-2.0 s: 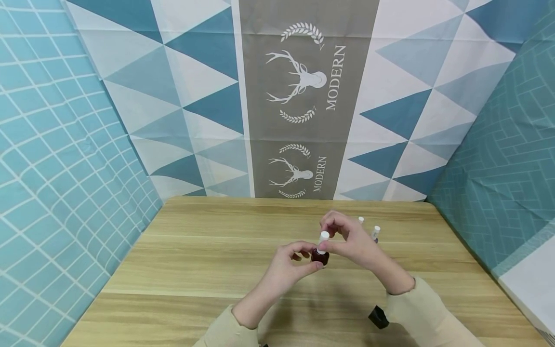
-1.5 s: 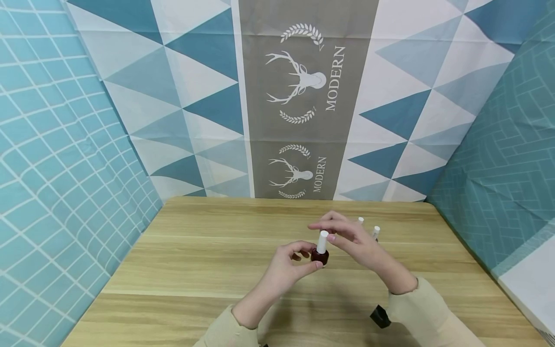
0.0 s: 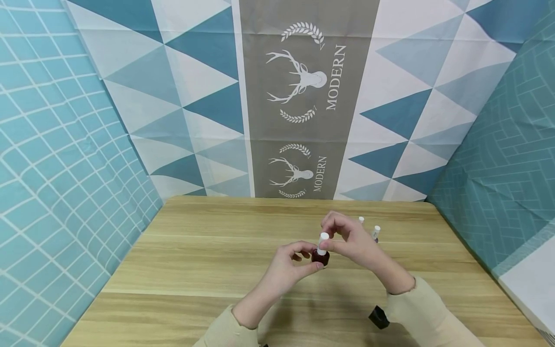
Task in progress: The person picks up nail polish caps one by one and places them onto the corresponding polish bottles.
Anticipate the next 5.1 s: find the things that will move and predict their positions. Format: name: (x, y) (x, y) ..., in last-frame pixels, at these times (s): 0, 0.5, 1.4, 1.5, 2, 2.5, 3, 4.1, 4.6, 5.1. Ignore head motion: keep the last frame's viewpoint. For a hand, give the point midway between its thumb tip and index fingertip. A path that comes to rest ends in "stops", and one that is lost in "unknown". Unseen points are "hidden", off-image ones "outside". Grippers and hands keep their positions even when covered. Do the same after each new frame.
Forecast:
dark red nail polish bottle: (320, 258) (320, 257) (320, 257) (320, 257) (318, 254) (324, 252) (344, 238) (362, 244) (360, 248) (358, 250)
white nail polish cap: (323, 243) (323, 242) (323, 243) (322, 242) (321, 240) (327, 237) (349, 226) (367, 234) (363, 238) (361, 241)
left hand: (319, 261) (318, 260) (319, 261) (318, 260) (317, 258) (319, 253) (302, 245) (259, 252) (257, 256) (256, 256)
right hand: (317, 243) (314, 239) (315, 242) (315, 242) (314, 241) (321, 237) (343, 224) (362, 231) (359, 236) (357, 238)

